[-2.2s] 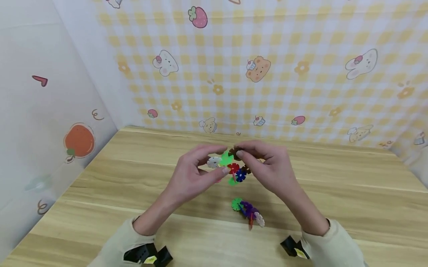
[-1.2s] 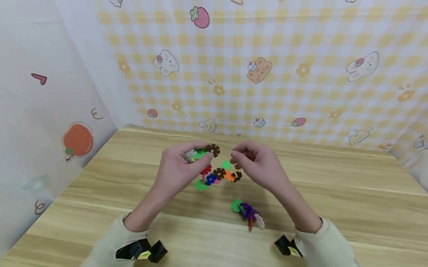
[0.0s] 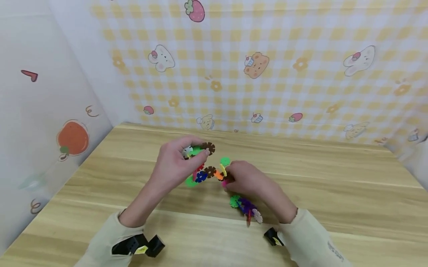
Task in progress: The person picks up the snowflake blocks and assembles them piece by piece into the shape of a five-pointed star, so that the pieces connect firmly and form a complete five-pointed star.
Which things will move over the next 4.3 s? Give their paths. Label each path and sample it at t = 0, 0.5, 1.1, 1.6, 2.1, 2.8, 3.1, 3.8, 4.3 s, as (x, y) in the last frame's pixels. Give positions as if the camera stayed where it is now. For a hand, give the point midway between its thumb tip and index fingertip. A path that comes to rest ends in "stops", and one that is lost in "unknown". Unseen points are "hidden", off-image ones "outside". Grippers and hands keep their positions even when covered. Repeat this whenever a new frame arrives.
long multicolored snowflake block chain: (200, 171) (206, 177) (212, 184) (215, 187) (214, 187) (213, 186) (213, 185) (212, 184) (210, 186)
pink snowflake disc: (225, 183) (233, 181) (241, 164) (237, 159) (236, 160) (239, 165) (246, 175) (252, 187) hidden
left hand: (206, 151) (212, 159) (219, 168) (223, 170) (222, 170) (221, 169) stops
right hand: (225, 187) (231, 182) (242, 161) (240, 162) (239, 163) (241, 163) (246, 172) (250, 181) (237, 213)

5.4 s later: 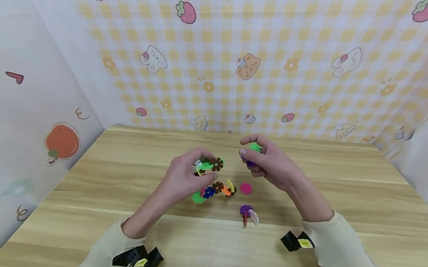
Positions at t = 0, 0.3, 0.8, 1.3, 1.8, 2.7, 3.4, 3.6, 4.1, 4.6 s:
long multicolored snowflake block chain: (208, 189) (208, 190) (208, 189) (208, 191) (208, 192) (208, 196) (205, 195) (204, 188) (220, 184) (219, 190)
green, blue and purple snowflake cluster: (253, 154) (244, 155) (243, 150) (238, 159) (234, 162) (232, 164) (229, 163) (225, 157) (225, 158) (219, 164)
left hand: (215, 169) (216, 171) (210, 169) (212, 171) (212, 174) (217, 177) (214, 176) (211, 171) (216, 161) (222, 168)
right hand: (240, 150) (236, 152) (236, 150) (234, 161) (230, 165) (230, 168) (226, 167) (225, 161) (226, 163) (221, 170)

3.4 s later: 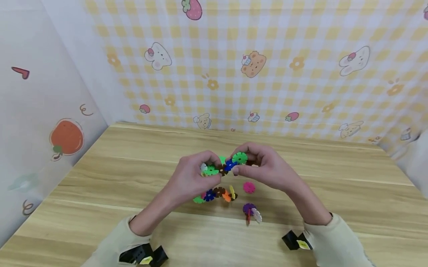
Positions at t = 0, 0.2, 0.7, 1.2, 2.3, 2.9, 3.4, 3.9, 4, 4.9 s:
long multicolored snowflake block chain: (209, 193) (208, 186) (224, 183) (223, 189) (224, 185) (216, 183) (217, 184) (224, 184) (224, 184) (236, 189)
pink snowflake disc: (249, 188) (249, 188) (249, 188) (249, 188) (249, 188) (249, 186) (255, 181) (254, 157) (251, 159) (243, 167)
green, blue and purple snowflake cluster: (235, 162) (230, 156) (230, 156) (224, 163) (219, 159) (212, 156) (215, 157) (220, 160) (220, 160) (225, 162)
left hand: (218, 174) (216, 169) (220, 159) (227, 166) (223, 166) (215, 161) (218, 164) (223, 167) (223, 167) (227, 166)
right hand: (231, 166) (229, 159) (231, 162) (226, 168) (227, 166) (247, 188) (256, 181) (255, 159) (251, 162) (241, 172)

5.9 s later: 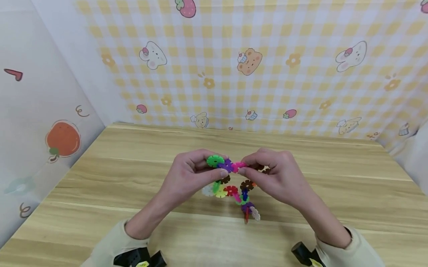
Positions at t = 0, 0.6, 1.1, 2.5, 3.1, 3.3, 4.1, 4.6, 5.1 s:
long multicolored snowflake block chain: (231, 191) (233, 194) (236, 195) (219, 190) (219, 192) (218, 192) (219, 191) (221, 194) (222, 196)
pink snowflake disc: (238, 167) (237, 166) (236, 168) (222, 164) (222, 167) (221, 166) (223, 167) (226, 170) (228, 172)
green, blue and purple snowflake cluster: (221, 163) (220, 163) (220, 166) (202, 162) (204, 163) (202, 163) (205, 164) (208, 166) (210, 169)
purple, red and white snowflake cluster: (250, 211) (250, 211) (250, 211) (250, 211) (257, 204) (266, 199) (260, 165) (257, 157) (247, 166)
right hand: (238, 172) (237, 172) (237, 172) (258, 184) (251, 214) (259, 206) (260, 161) (253, 162) (244, 171)

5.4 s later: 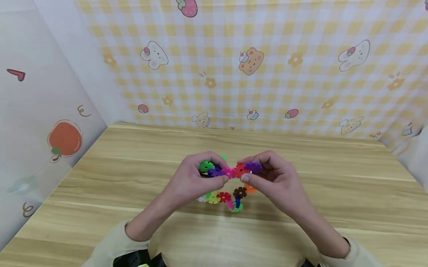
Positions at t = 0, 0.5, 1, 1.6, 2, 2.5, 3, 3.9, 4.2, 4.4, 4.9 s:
long multicolored snowflake block chain: (224, 197) (224, 199) (224, 199) (224, 196) (225, 196) (226, 199) (222, 201) (223, 199) (226, 199) (225, 199) (213, 197)
pink snowflake disc: (230, 173) (230, 173) (229, 174) (227, 169) (227, 169) (224, 176) (214, 179) hidden hidden hidden (202, 180)
green, blue and purple snowflake cluster: (211, 169) (211, 171) (211, 171) (209, 167) (210, 167) (205, 171) (205, 178) (205, 180) (204, 196) (202, 196) (190, 190)
purple, red and white snowflake cluster: (248, 169) (248, 170) (246, 170) (243, 166) (244, 164) (238, 169) (230, 175) (230, 170) (222, 169) (221, 167) (212, 161)
left hand: (226, 177) (226, 179) (225, 179) (225, 173) (227, 172) (227, 167) (233, 177) (234, 177) (228, 173) (225, 172) (216, 168)
right hand: (244, 173) (244, 177) (241, 176) (241, 173) (241, 172) (235, 177) (229, 182) (232, 177) (229, 176) (228, 173) (238, 155)

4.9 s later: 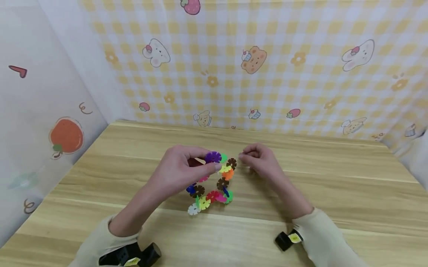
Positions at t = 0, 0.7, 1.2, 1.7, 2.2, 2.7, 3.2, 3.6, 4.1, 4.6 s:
long multicolored snowflake block chain: (214, 197) (215, 198) (214, 199) (215, 199) (218, 196) (225, 195) (232, 188) (229, 175) (232, 176) (238, 190)
pink snowflake disc: (203, 179) (204, 180) (204, 180) (204, 180) (205, 177) (209, 176) (212, 175) stops
green, blue and purple snowflake cluster: (191, 189) (191, 190) (191, 190) (191, 189) (192, 187) (196, 185) (198, 185) (205, 183) (207, 187) (202, 187)
light green snowflake disc: (224, 158) (223, 159) (224, 159) (233, 153) (241, 160) (233, 167) (233, 162) stops
right hand: (239, 154) (222, 159) (219, 157) (235, 151) (244, 161) (234, 171) (235, 166) (236, 164) (236, 162) (235, 166)

